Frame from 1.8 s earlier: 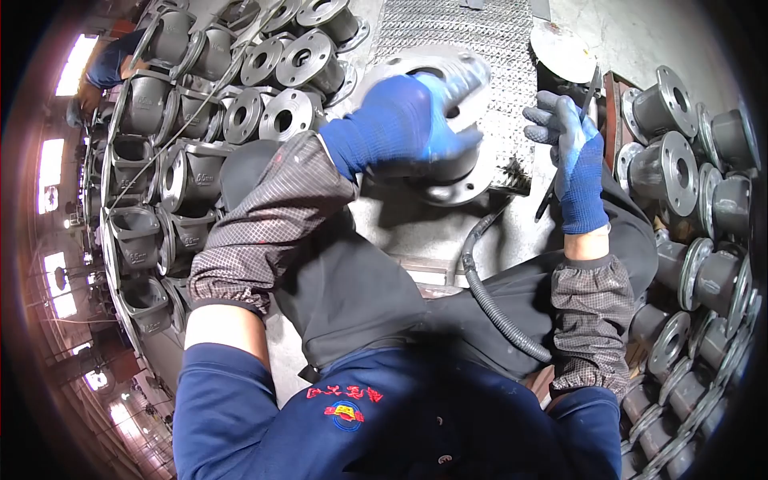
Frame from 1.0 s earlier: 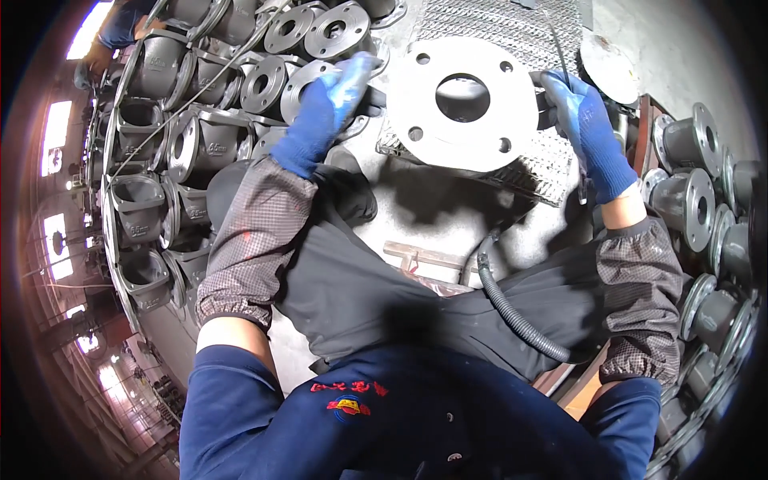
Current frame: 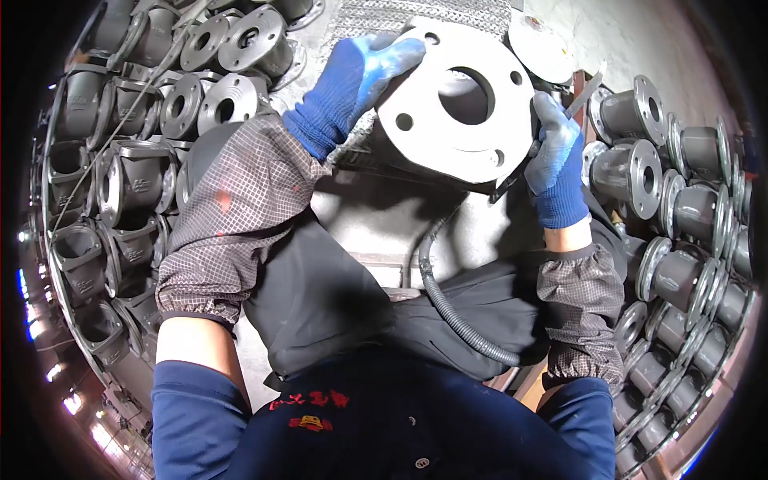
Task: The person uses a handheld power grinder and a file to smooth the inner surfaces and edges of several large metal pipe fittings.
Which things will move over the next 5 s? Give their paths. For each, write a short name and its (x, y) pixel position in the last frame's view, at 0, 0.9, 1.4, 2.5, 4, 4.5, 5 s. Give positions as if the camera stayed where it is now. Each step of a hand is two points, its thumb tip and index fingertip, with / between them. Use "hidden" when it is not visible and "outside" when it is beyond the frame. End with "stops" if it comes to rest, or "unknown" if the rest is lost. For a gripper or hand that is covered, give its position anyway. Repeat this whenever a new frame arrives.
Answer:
grey flanged metal pipe fitting: (454, 108) (457, 116) (646, 123) (668, 102) (684, 112) stops
grey flanged metal pipe fitting: (233, 106) (233, 106) (233, 106) (233, 106) (233, 106) (233, 106) (214, 130)
long thin metal file: (562, 122) (538, 132) (682, 164) hidden (439, 139) stops
left hand: (427, 53)/(425, 50) (398, 88)/(407, 91) (607, 71)/(631, 50) (658, 86)/(653, 83) (257, 135)/(255, 136) (252, 129)/(249, 137) (240, 134)/(235, 119)
right hand: (542, 99)/(523, 98) (523, 91)/(514, 88) (683, 139)/(668, 132) (691, 130)/(695, 131) (414, 133)/(432, 131) (409, 132)/(426, 129) (414, 127)/(431, 127)

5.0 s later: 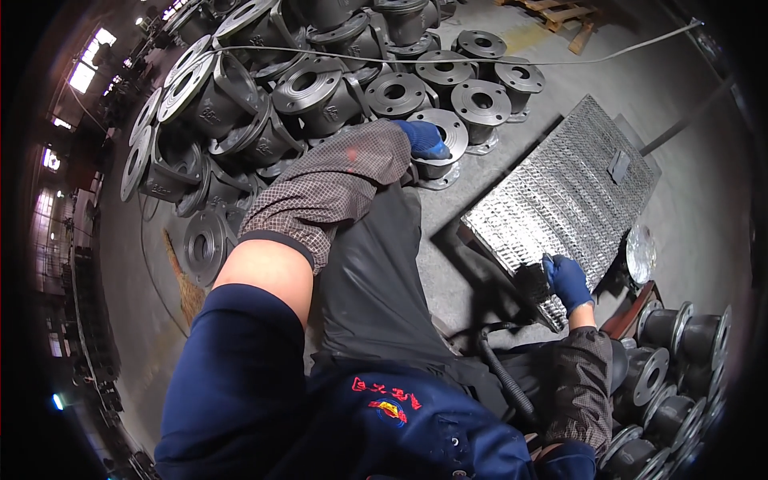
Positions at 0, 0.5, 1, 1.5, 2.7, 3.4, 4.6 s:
grey flanged metal pipe fitting: (434, 144) (433, 140) (445, 167) (443, 186) (485, 146) (545, 216) (574, 257)
long thin metal file: (551, 276) (571, 260) (561, 227) (490, 187) (552, 152) (596, 255) (627, 282)
left hand: (451, 166)/(444, 150) (463, 169)/(455, 133) (455, 196)/(462, 158) (441, 153)/(431, 151) (475, 79)/(485, 78) (551, 151)/(536, 147) (592, 224)/(599, 211)
right hand: (546, 258)/(552, 265) (567, 246)/(558, 248) (552, 200)/(539, 207) (483, 172)/(484, 176) (543, 144)/(544, 147) (603, 229)/(598, 229) (632, 248)/(627, 241)

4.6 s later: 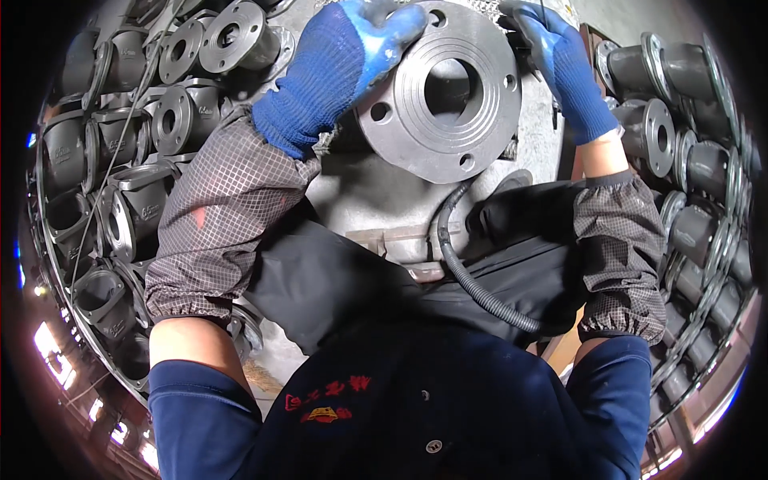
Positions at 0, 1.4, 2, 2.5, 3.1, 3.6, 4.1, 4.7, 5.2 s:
grey flanged metal pipe fitting: (439, 96) (376, 65) (377, 66) (378, 65) (376, 64) (375, 63) (371, 61) (372, 60) (384, 57)
long thin metal file: (550, 60) (542, 160) (541, 160) (540, 166) (552, 144) (553, 127) (515, 127) (520, 106) (527, 105)
left hand: (421, 40)/(421, 14) (316, 29)/(330, 4) (318, 20)/(324, 6) (315, 29)/(324, 8) (318, 26)/(329, 5) (311, 10)/(312, 19) (308, 8)/(314, 14) (324, 2)/(326, 14) (323, 2)/(329, 9)
right hand: (520, 15)/(506, 9) (516, 138)/(482, 104) (514, 139)/(483, 105) (509, 141)/(480, 109) (507, 128)/(485, 109) (519, 105)/(494, 84) (495, 113)/(449, 94) (460, 101)/(444, 101) (460, 93)/(435, 97)

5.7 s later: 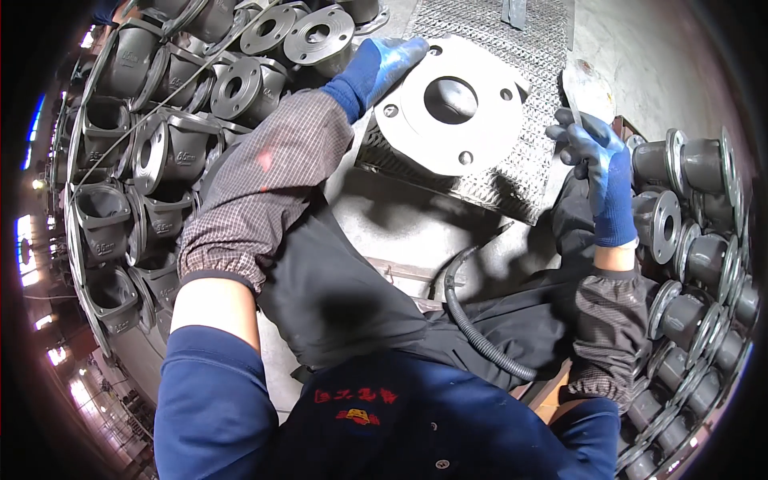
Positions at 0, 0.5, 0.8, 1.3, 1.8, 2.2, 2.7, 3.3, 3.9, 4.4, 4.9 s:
grey flanged metal pipe fitting: (446, 108) (514, 163) (498, 173) (510, 174) (511, 168) (510, 182) (510, 180) (520, 186) stops
long thin metal file: (583, 142) (597, 139) (585, 138) (601, 160) (593, 172) (579, 186) (620, 234) (636, 246) (634, 241) (638, 251) (635, 253)
left hand: (419, 43)/(425, 57) (528, 130)/(508, 110) (515, 136)/(515, 111) (551, 152)/(552, 123) (534, 170)/(519, 141) (565, 170)/(537, 156) (557, 158)/(536, 147) (552, 165)/(538, 146) (555, 157)/(545, 139) (559, 160)/(549, 145) (564, 162)/(552, 145)
right hand: (572, 117)/(561, 107) (587, 119)/(580, 103) (568, 138)/(558, 113) (591, 145)/(582, 127) (588, 145)/(579, 129) (579, 152)/(570, 142) (601, 215)/(597, 197) (602, 225)/(587, 206) (598, 224)/(591, 210) (587, 231)/(587, 220) (588, 244)/(587, 226)

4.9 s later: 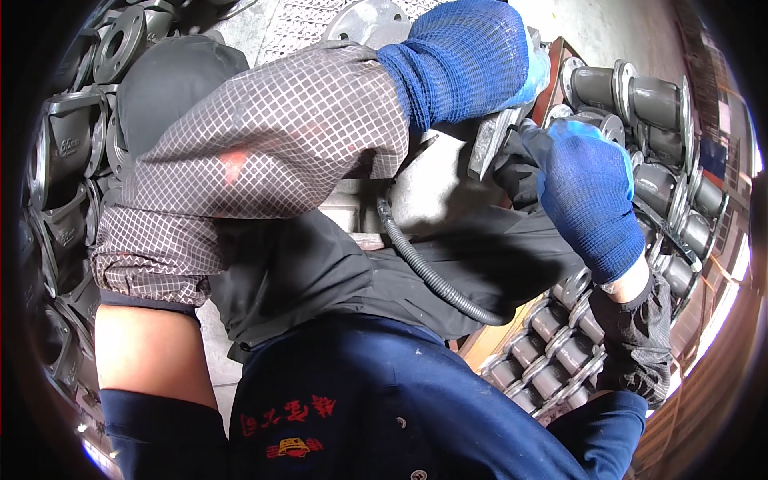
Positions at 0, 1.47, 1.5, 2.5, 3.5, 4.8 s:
grey flanged metal pipe fitting: (464, 95) (423, 90) (419, 88) (378, 50) (398, 45) (330, 69)
long thin metal file: (606, 180) (513, 118) (510, 116) (496, 80) (494, 92) (437, 95)
left hand: (527, 70)/(509, 50) (484, 33)/(477, 11) (473, 19)/(472, 6) (425, 121)/outside (372, 73)/outside (239, 10)/(266, 2)
right hand: (551, 164)/(549, 145) (514, 55)/(496, 46) (509, 58)/(491, 50) (465, 58)/outside (501, 38)/(485, 27) (428, 65)/(425, 39)

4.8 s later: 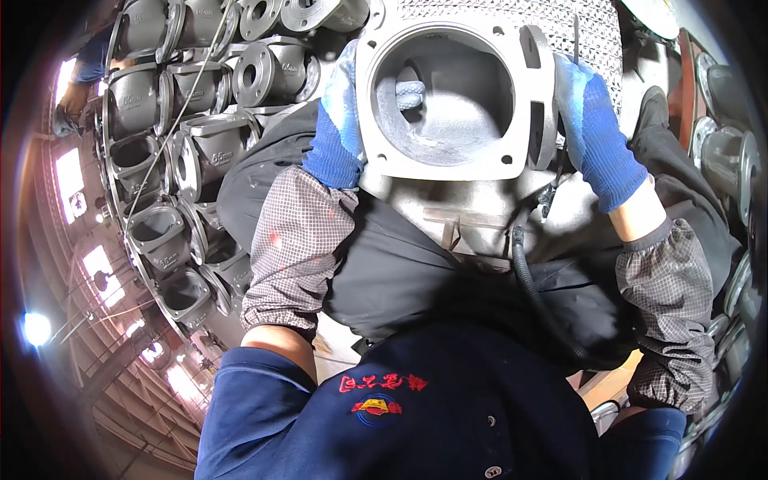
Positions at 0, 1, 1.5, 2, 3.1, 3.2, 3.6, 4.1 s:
grey flanged metal pipe fitting: (454, 101) (454, 96) (461, 123) stops
long thin metal file: (566, 120) (514, 265) (481, 224) (470, 241) (472, 239) (467, 240) (467, 245) (467, 248)
left hand: (349, 55)/(376, 41) (355, 36)/(390, 28) (355, 56)/(390, 51) (358, 57)/(386, 45) (361, 61)/(393, 48) stops
right hand: (551, 87)/(542, 57) (506, 267)/(509, 211) (473, 221)/(464, 190) (483, 162)/(444, 178) (450, 189)/(423, 184) (435, 202)/(418, 180) (428, 214)/(424, 165) (430, 216)/(429, 169)

